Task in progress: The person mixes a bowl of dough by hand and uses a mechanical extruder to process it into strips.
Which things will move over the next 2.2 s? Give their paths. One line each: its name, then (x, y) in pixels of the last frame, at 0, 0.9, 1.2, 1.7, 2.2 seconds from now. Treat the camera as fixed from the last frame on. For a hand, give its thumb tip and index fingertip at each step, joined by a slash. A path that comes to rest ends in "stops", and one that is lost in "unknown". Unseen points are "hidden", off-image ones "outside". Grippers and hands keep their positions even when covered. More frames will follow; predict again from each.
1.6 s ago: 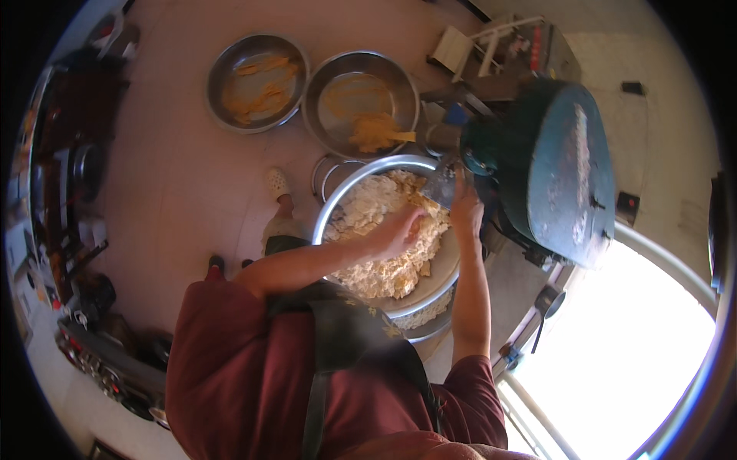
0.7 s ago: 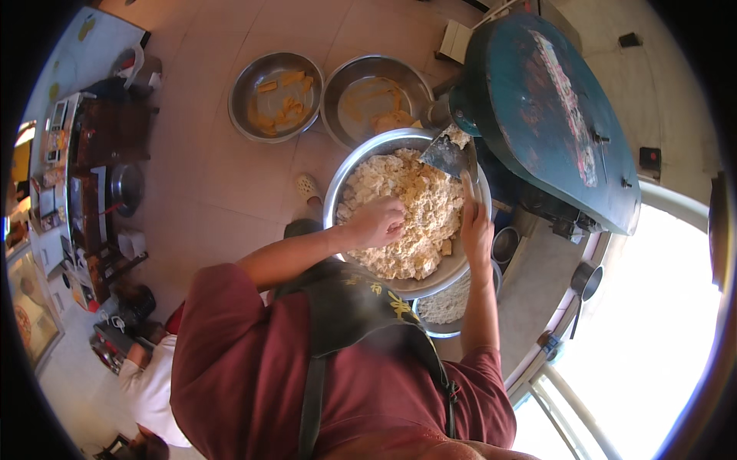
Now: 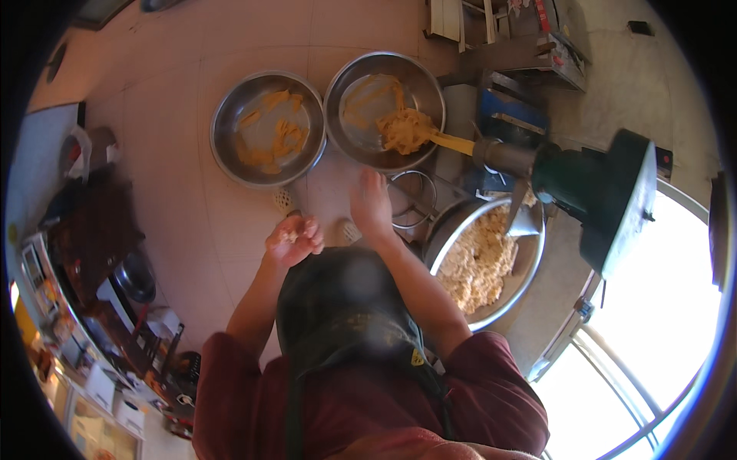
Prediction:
bunch of yellow dough strips: (405, 130) (419, 128) (369, 101) (361, 106) (387, 117)
handful of crumbly dough: (291, 237) (296, 154) (294, 160) (261, 187) (227, 227)
left hand: (282, 233)/(293, 238) (294, 154)/(295, 158) (292, 160)/(296, 163) (255, 189)/(264, 191) (218, 225)/(227, 229)
right hand: (355, 189)/(363, 172) (394, 132)/(394, 129) (382, 127)/(383, 119) (386, 121)/(388, 115) (478, 119)/(472, 105)

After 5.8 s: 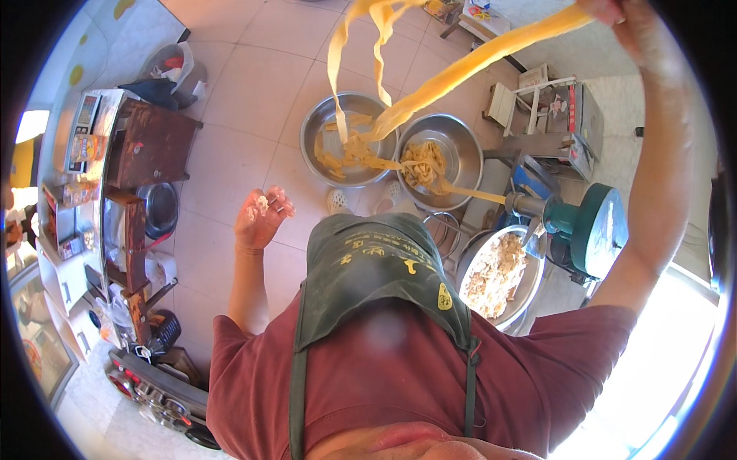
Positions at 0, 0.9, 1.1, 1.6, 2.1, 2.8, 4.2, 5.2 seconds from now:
wooden pusher stick: hidden hidden (515, 283) (514, 271) (533, 227) (530, 233) (537, 240) (530, 238)
left hand: (250, 211)/(261, 213) (418, 232)/(421, 233) (465, 267)/(473, 260) (462, 254)/(481, 244) (489, 254)/(497, 242) (518, 262)/(518, 237) (488, 239)/(483, 222) (491, 258)/(497, 250)

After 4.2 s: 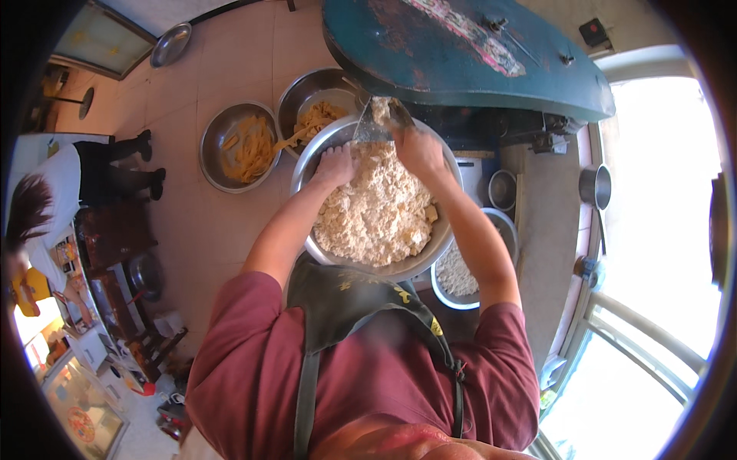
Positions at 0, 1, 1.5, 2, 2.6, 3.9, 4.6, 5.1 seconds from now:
wooden pusher stick: (395, 122) (394, 126) (383, 105) (402, 122) (390, 123) (389, 120) (393, 114) (392, 113)
left hand: (357, 160)/(346, 146) (358, 181)/(362, 167) (364, 186)/(367, 164) (381, 129)/(378, 109) (352, 156)/(350, 154) (369, 163)/(368, 153) (344, 170)/(345, 156) (339, 186)/(338, 174)
right hand: (397, 124)/(399, 130) (401, 127)/(397, 109) (388, 117)/(383, 103) (405, 125)/(416, 136) (393, 125)/(401, 130) (393, 122)/(405, 132) (395, 120)/(400, 119) (395, 122)/(392, 108)

